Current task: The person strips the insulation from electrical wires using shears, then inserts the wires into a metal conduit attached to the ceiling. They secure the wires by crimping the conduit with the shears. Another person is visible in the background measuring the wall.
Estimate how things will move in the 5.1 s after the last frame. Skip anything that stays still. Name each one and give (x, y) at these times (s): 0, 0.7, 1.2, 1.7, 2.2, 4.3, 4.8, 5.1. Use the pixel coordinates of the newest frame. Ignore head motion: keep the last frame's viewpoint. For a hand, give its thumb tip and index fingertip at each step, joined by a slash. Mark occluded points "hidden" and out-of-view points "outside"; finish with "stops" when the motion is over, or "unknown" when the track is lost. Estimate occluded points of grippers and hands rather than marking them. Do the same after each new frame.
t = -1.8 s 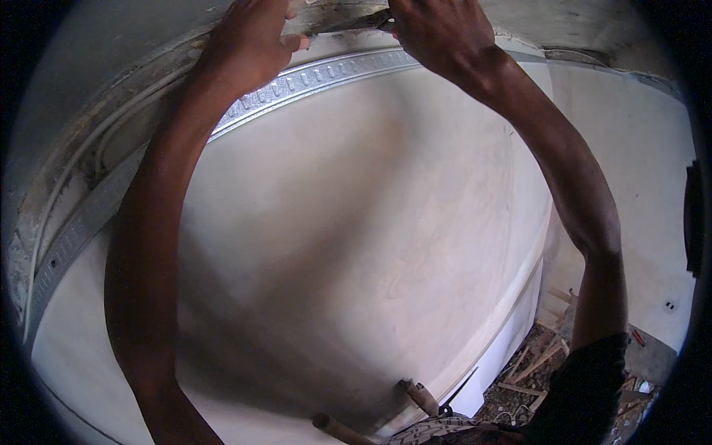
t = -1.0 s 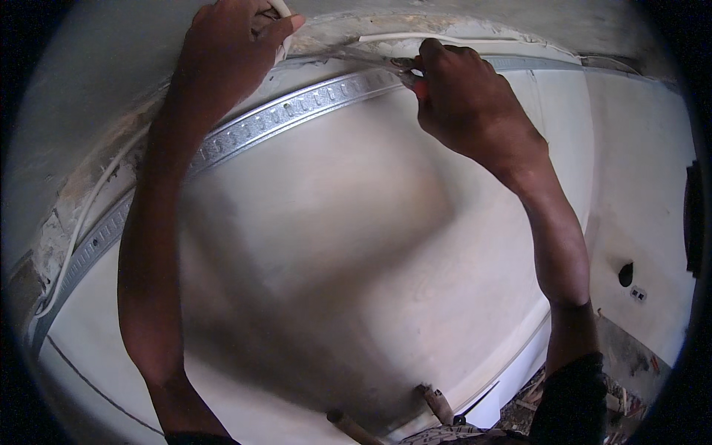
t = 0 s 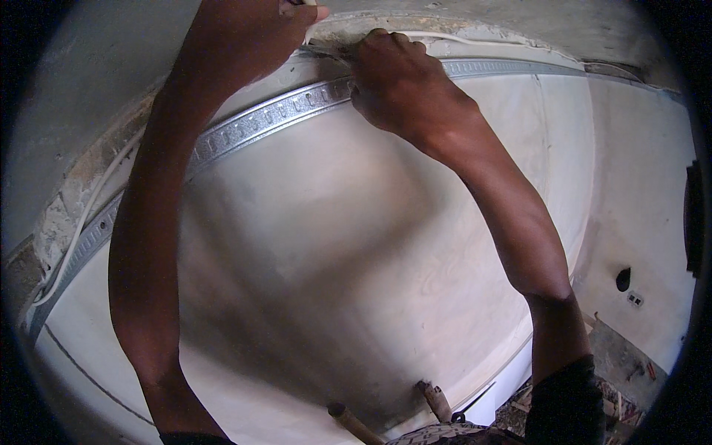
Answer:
red-handled metal shears: (343, 55) (342, 53) (345, 52) (452, 82) (432, 40) (386, 110) (377, 121) (377, 128)
white electrical cable: (113, 167) (102, 186) (105, 182) (144, 136) (144, 136) (121, 268) (124, 276) (130, 271)
left hand: (304, 29)/(286, 17) (319, 6)/outside outside (131, 317)/(115, 266) outside/(308, 428) (42, 299)/(36, 294) (40, 299)/(32, 290) (43, 296)/(33, 286)
right hand: (369, 83)/(373, 70) (364, 56)/(378, 54) (361, 52)/(379, 50) (437, 96)/(461, 93) (410, 55)/(417, 53) (371, 137)/(375, 121) (368, 149)/(361, 145) (367, 152)/(367, 143)

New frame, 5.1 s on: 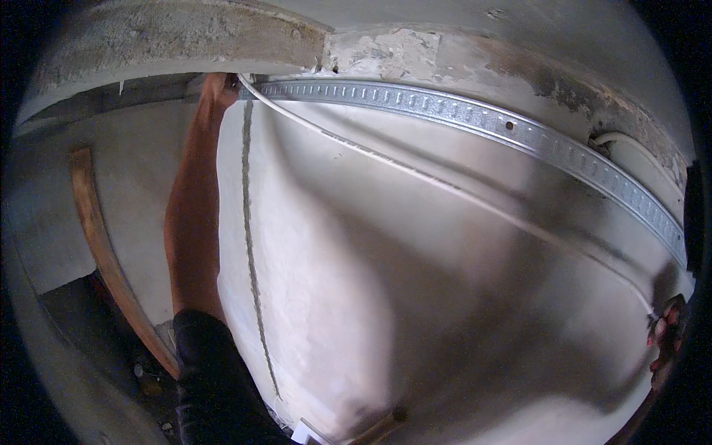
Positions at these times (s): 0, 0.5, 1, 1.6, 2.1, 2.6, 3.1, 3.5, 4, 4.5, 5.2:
white electrical cable: (456, 191) (606, 176) (580, 125) (623, 182) (654, 214) (641, 304) hidden outside outside outside outside
left hand: (257, 84)/(254, 67) (222, 95)/(220, 78) (215, 97)/(218, 88) (281, 103)/(267, 83) (271, 109)/(275, 94) unknown

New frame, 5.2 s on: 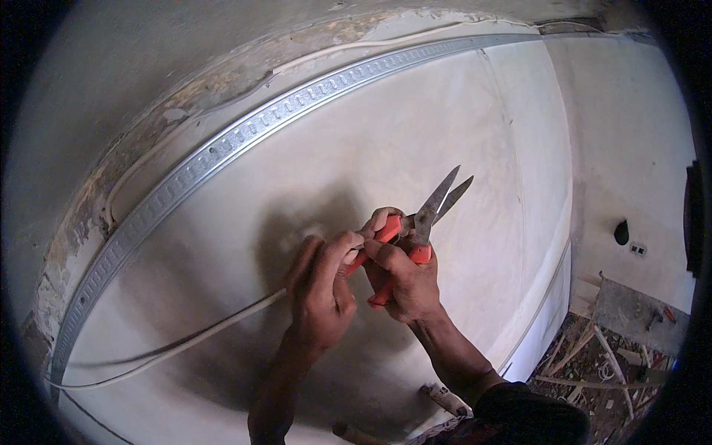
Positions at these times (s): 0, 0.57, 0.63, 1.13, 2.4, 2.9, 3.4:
red-handled metal shears: (421, 224) (410, 224) (417, 227) (418, 224) (364, 217) (346, 246) (358, 259)
left hand: (339, 254)/(352, 240) (333, 253)/(340, 239) (334, 256)/(341, 242) (347, 242)/(343, 236) (280, 216)/(288, 214) unknown
right hand: (369, 241)/(372, 232) (359, 242)/(363, 235) (361, 246)/(365, 238) (353, 246)/(366, 238) (314, 241)/(331, 237) (301, 280)/(319, 278) (328, 275)/(337, 262)

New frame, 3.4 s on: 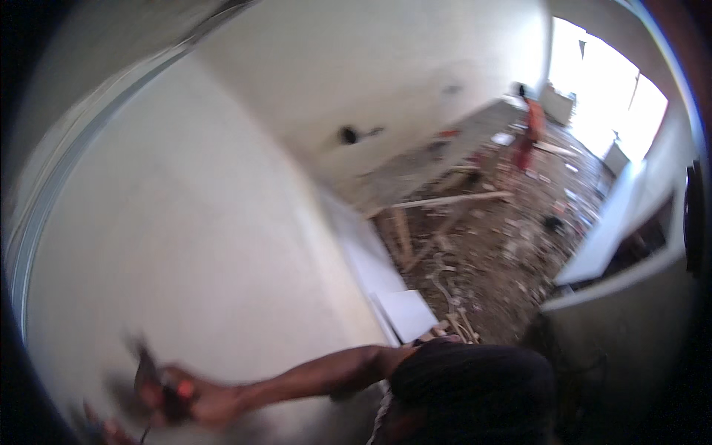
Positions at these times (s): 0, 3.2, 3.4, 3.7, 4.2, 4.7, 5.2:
red-handled metal shears: (158, 384) hidden (103, 403) (117, 364) (106, 346) (101, 336) (76, 345)

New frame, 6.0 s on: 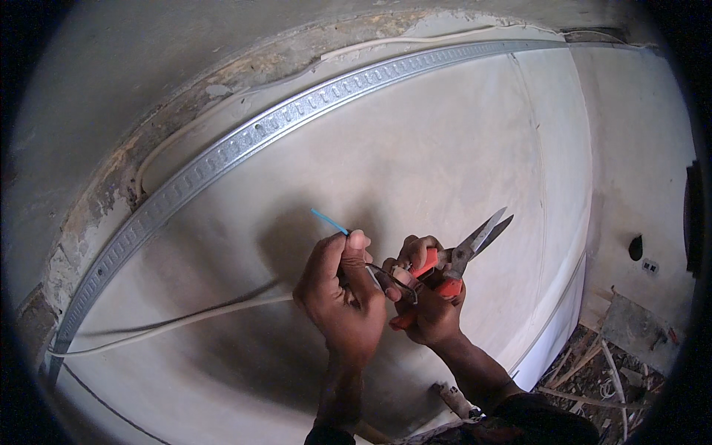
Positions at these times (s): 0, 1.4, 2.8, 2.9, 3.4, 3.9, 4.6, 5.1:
red-handled metal shears: (458, 258) (360, 290) (372, 289) (372, 292) (374, 298) (361, 288) (415, 236) (407, 184)
white electrical cable: (211, 314) (190, 321) (207, 315) (205, 317) (186, 322) (186, 319) (198, 319) (215, 311)
left hand: (354, 239)/(360, 242) (321, 237)/(315, 242) (334, 265)/(326, 265) (330, 267)/(322, 266) (313, 270)/(307, 254) (311, 271)/(299, 251) (330, 257)/(321, 245) (373, 242)/(374, 235)
right hand: (399, 271)/(417, 268) (346, 317)/(350, 307) (365, 315)/(369, 306) (363, 318)/(369, 308) (377, 334)/(376, 325) (363, 331)/(368, 322) (373, 272)/(375, 265) (377, 219)/(367, 196)

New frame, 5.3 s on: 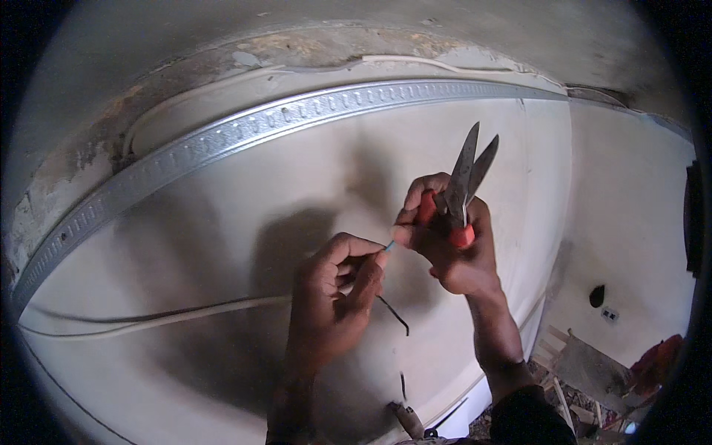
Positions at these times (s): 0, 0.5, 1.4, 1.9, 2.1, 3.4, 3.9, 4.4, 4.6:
red-handled metal shears: (456, 199) (437, 252) (414, 267) (415, 268) (416, 270) (465, 250) (457, 217) (451, 213) (449, 225)
white electrical cable: (200, 313) (213, 313) (215, 312) (221, 312) (223, 303) (215, 316) (209, 331) stops
left hand: (378, 257)/(379, 254) (388, 253)/(389, 246) (389, 274)/(395, 262) (402, 280)/(400, 274) (420, 277)/(398, 282) (377, 251)/(388, 242) (379, 257)/(384, 248) (386, 261)/(385, 257) (387, 265)/(384, 263)
right hand: (397, 231)/(407, 205) (418, 259)/(429, 240) (429, 279)/(415, 243) (423, 289)/(413, 249) (416, 293)/(406, 263) (412, 275)/(415, 257) (406, 242)/(413, 225) (412, 251)/(417, 239) (408, 255)/(416, 244)

